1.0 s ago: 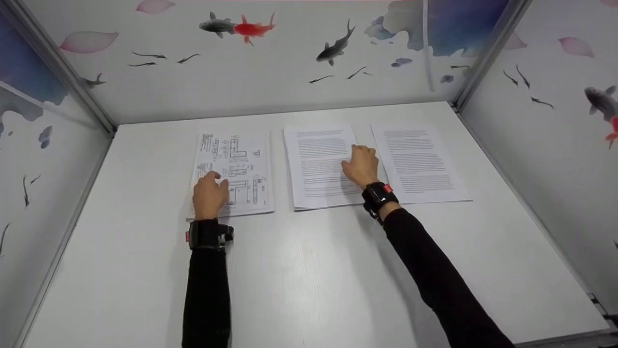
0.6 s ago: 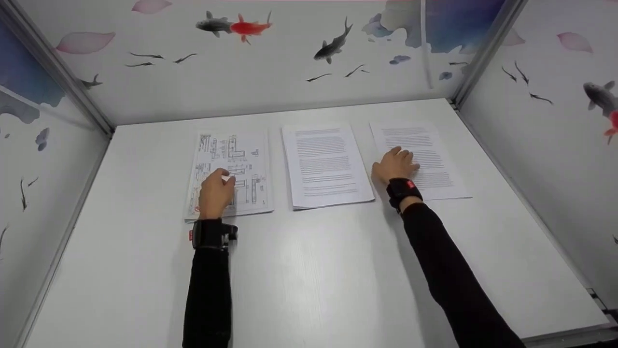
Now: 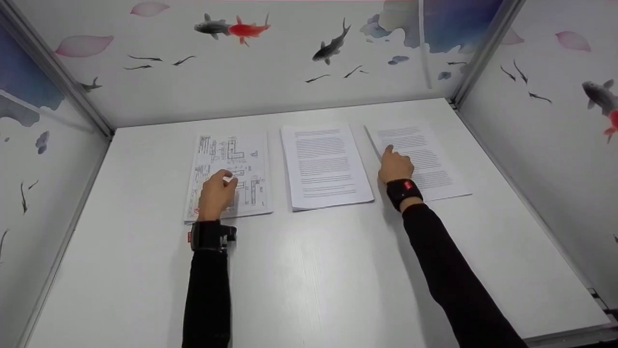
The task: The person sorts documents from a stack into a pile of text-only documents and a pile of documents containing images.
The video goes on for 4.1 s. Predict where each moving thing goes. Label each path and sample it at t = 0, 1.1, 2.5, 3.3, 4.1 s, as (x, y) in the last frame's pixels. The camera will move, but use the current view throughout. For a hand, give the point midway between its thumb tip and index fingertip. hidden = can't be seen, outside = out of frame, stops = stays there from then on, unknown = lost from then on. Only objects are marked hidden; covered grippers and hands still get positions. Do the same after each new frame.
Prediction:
white sheet of printed text: (417, 159) (366, 143) (287, 146) (316, 140) (326, 163)
left hand: (241, 178) (294, 171) (270, 156) (294, 172) (298, 190)
right hand: (392, 157) (351, 157) (335, 150) (359, 153) (366, 166)

